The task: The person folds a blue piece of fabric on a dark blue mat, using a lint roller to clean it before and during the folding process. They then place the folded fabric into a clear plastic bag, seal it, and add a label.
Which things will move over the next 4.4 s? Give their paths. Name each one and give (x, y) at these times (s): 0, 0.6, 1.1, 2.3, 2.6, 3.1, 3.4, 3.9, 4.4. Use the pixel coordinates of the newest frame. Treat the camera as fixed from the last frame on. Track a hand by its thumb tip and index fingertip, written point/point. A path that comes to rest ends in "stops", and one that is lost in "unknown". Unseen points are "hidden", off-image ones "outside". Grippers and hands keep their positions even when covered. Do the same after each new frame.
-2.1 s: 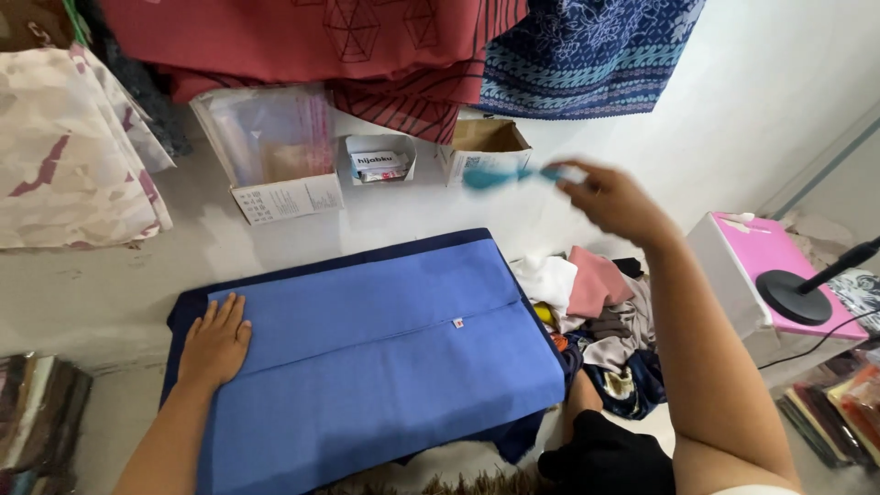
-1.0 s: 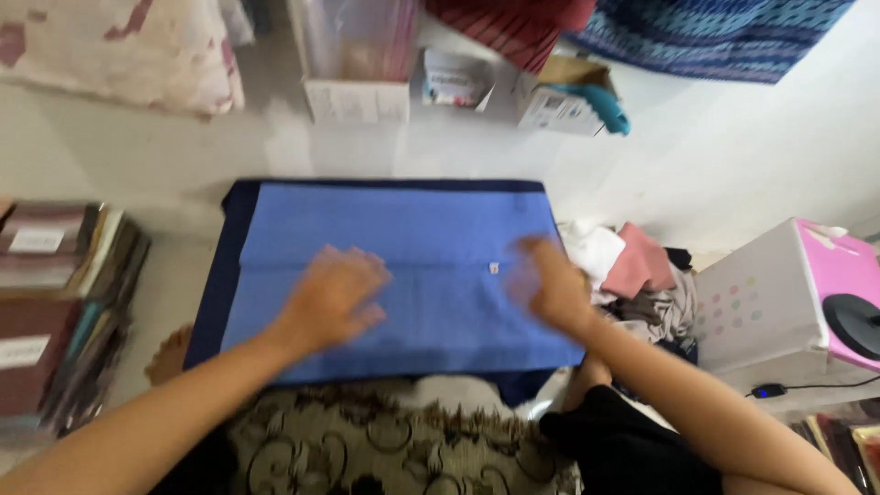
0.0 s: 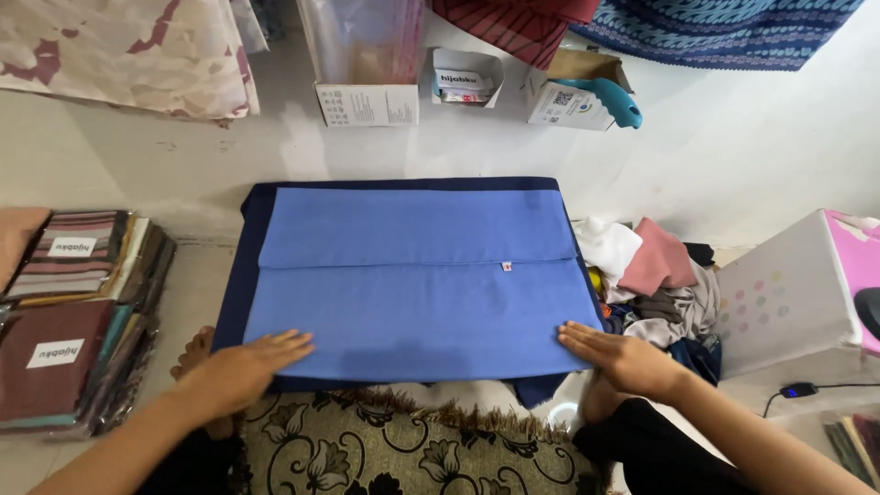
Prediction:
light blue fabric: (419, 278) (418, 230) (414, 235) (420, 235) (417, 230) (435, 173) (441, 246) (424, 224) (421, 269)
left hand: (237, 363)/(309, 339) (264, 191)/(255, 193) (284, 198)/(273, 195) (278, 193)/(272, 185) (275, 192)/(273, 190) (202, 163)/(193, 156) (200, 174)/(192, 166) (211, 248)/(210, 239) (270, 326)/(254, 316)
right hand: (604, 352)/(558, 335) (573, 195)/(573, 192) (546, 198)/(551, 200) (553, 201)/(550, 194) (552, 200)/(553, 194) (659, 185)/(654, 177) (675, 190)/(673, 178) (632, 241)/(622, 239) (575, 303)/(582, 280)

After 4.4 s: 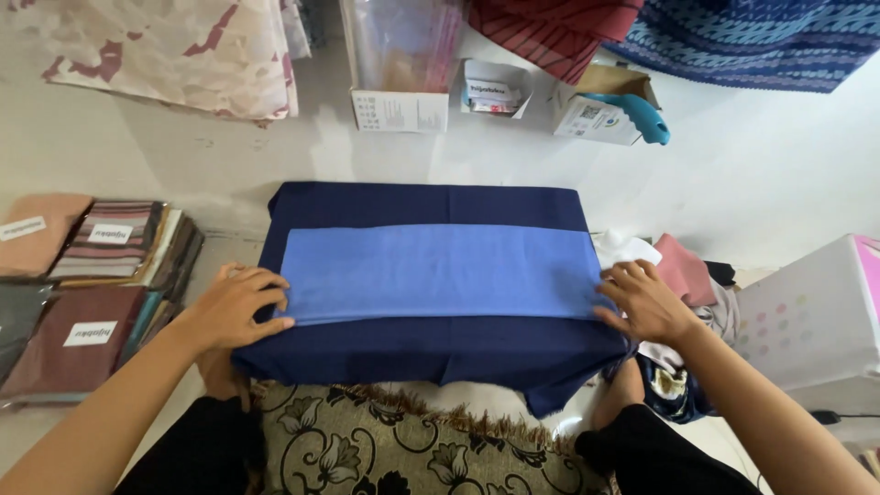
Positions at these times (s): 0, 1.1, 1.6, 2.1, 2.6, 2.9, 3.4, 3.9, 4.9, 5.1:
teal lint roller: (639, 114) (639, 114) (636, 90) (469, 239) (350, 278) (486, 267) (563, 271) (425, 244) (455, 270) (407, 292)
left hand: (291, 322)/(276, 312) (306, 234)/(300, 231) (295, 237)/(285, 215) (330, 277)/(322, 247) (315, 274)/(318, 248) stops
right hand: (593, 314)/(601, 290) (651, 164)/(637, 177) (659, 120)/(674, 91) (504, 252)/(500, 230) (382, 272)/(361, 260) (522, 263)/(500, 248) (601, 271)/(580, 254) (452, 238)/(436, 225) (491, 268)/(472, 246) (441, 289)/(420, 275)

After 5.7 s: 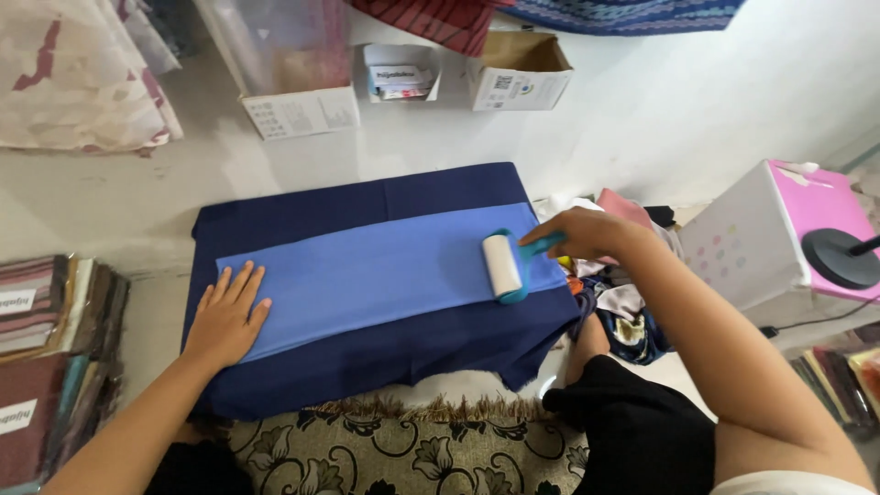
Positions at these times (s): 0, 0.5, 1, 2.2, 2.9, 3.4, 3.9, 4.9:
light blue fabric: (392, 275) (392, 275) (392, 275) (392, 275) (392, 270) (372, 282) (369, 272) (480, 268)
teal lint roller: (512, 263) (596, 261) (533, 240) (568, 41) (554, 66) stops
left hand: (266, 303)/(261, 272) (265, 301)/(261, 271) (269, 301)/(264, 271) (261, 307)/(243, 270) (242, 307)/(227, 310) (242, 333)/(238, 286) (232, 318)/(215, 244) (549, 241)/(520, 184)
right hand: (548, 260)/(523, 245) (630, 254)/(609, 242) (552, 247)/(550, 238) (608, 82)/(600, 55) (606, 58)/(613, 31) (401, 327)/(369, 237) (414, 328)/(371, 238) (542, 207)/(526, 224)

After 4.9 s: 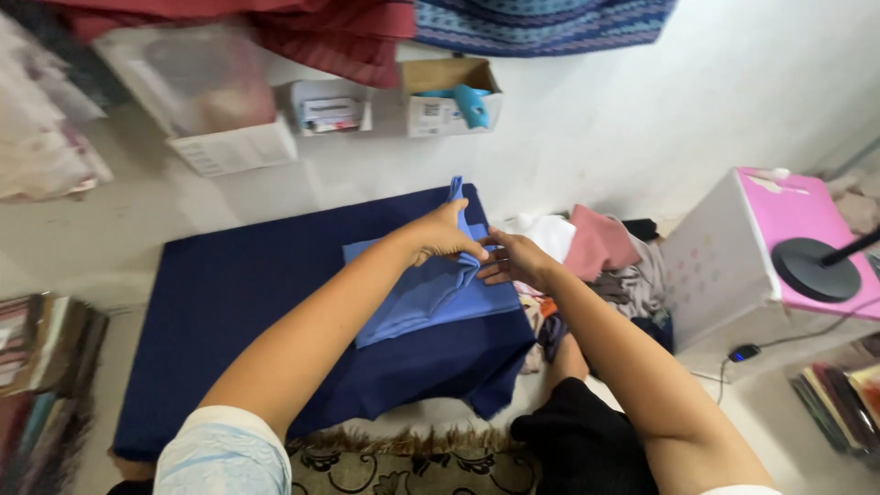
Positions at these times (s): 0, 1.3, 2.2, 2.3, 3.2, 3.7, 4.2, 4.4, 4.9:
light blue fabric: (429, 289) (431, 275) (449, 274) (449, 273) (381, 256) (311, 259) (342, 315) (346, 320) (330, 272)
left hand: (486, 261)/(463, 204) (419, 304)/(408, 263) (385, 316)/(363, 325) (385, 318)/(367, 324) (270, 149)/(274, 128) (265, 329)/(283, 314) (296, 405)/(324, 363) (305, 415)/(351, 359) (264, 254)/(280, 265)
right hand: (491, 226)/(481, 242) (463, 272)/(477, 234) (371, 262)/(364, 250) (374, 260)/(369, 249) (419, 133)/(419, 86) (395, 270)/(377, 274) (424, 358)/(368, 326) (426, 372)/(361, 338) (359, 238)/(377, 259)

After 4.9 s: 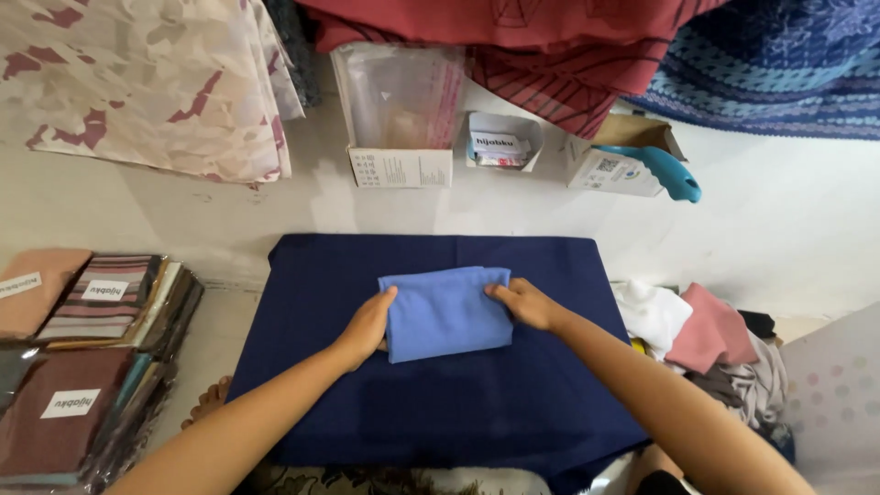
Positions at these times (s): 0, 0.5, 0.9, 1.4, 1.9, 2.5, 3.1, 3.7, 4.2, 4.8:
light blue fabric: (447, 313) (445, 320) (443, 318) (443, 318) (440, 303) (441, 294) (431, 298) (430, 301) (432, 304) (567, 311)
left hand: (396, 285)/(399, 295) (407, 303)/(390, 302) (439, 316)/(439, 292) (438, 374)/(436, 311) (404, 323)/(405, 311) (401, 284)/(393, 298) (402, 285)/(391, 290) (414, 291)/(396, 290) (420, 293)/(414, 280) (452, 191)/(460, 172)
right hand: (487, 288)/(497, 312) (479, 296)/(492, 290) (459, 306)/(450, 277) (465, 371)/(456, 298) (484, 310)/(462, 303) (470, 279)/(479, 284) (457, 273)/(440, 261) (453, 287)/(443, 271) (448, 310)/(425, 289) (600, 340)/(559, 315)

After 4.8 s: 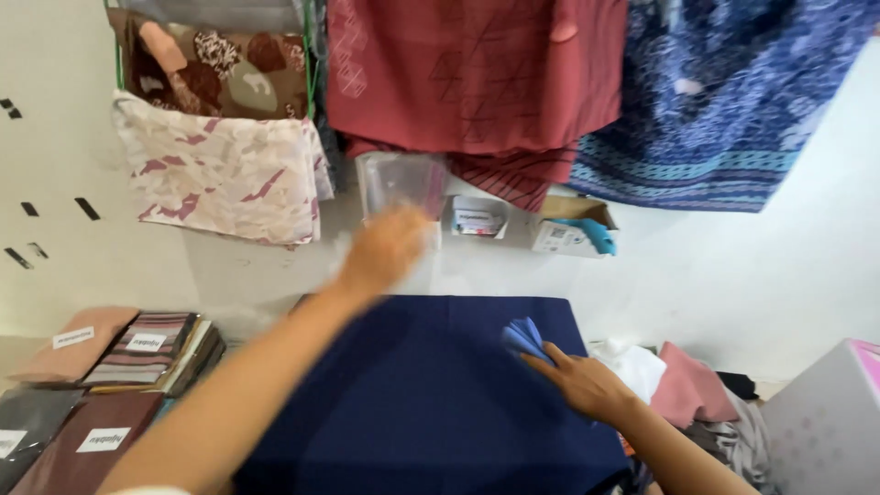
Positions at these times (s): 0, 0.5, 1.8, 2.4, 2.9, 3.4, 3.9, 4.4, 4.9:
light blue fabric: (532, 349) (555, 364) (557, 363) (553, 371) (548, 366) (549, 366) (511, 377) (486, 422) (478, 418)
clear plastic bag: hidden hidden (391, 376) (403, 373) (444, 362) (407, 374) (398, 393) (399, 384) (410, 386)
left hand: (423, 243)/(429, 229) (402, 145)/(399, 146) (419, 413)/(421, 402) (439, 421)/(428, 414) (424, 365)/(432, 345) (423, 388)/(434, 363) (442, 427)/(434, 419) (437, 409)/(436, 408) (446, 404)/(445, 402)
right hand: (562, 375)/(525, 354) (572, 389)/(544, 361) (580, 388)/(547, 363) (575, 391)/(545, 368) (570, 389)/(542, 365) (571, 388)/(541, 365) (539, 395)/(505, 385) (516, 434)/(483, 429) (507, 428)/(474, 423)

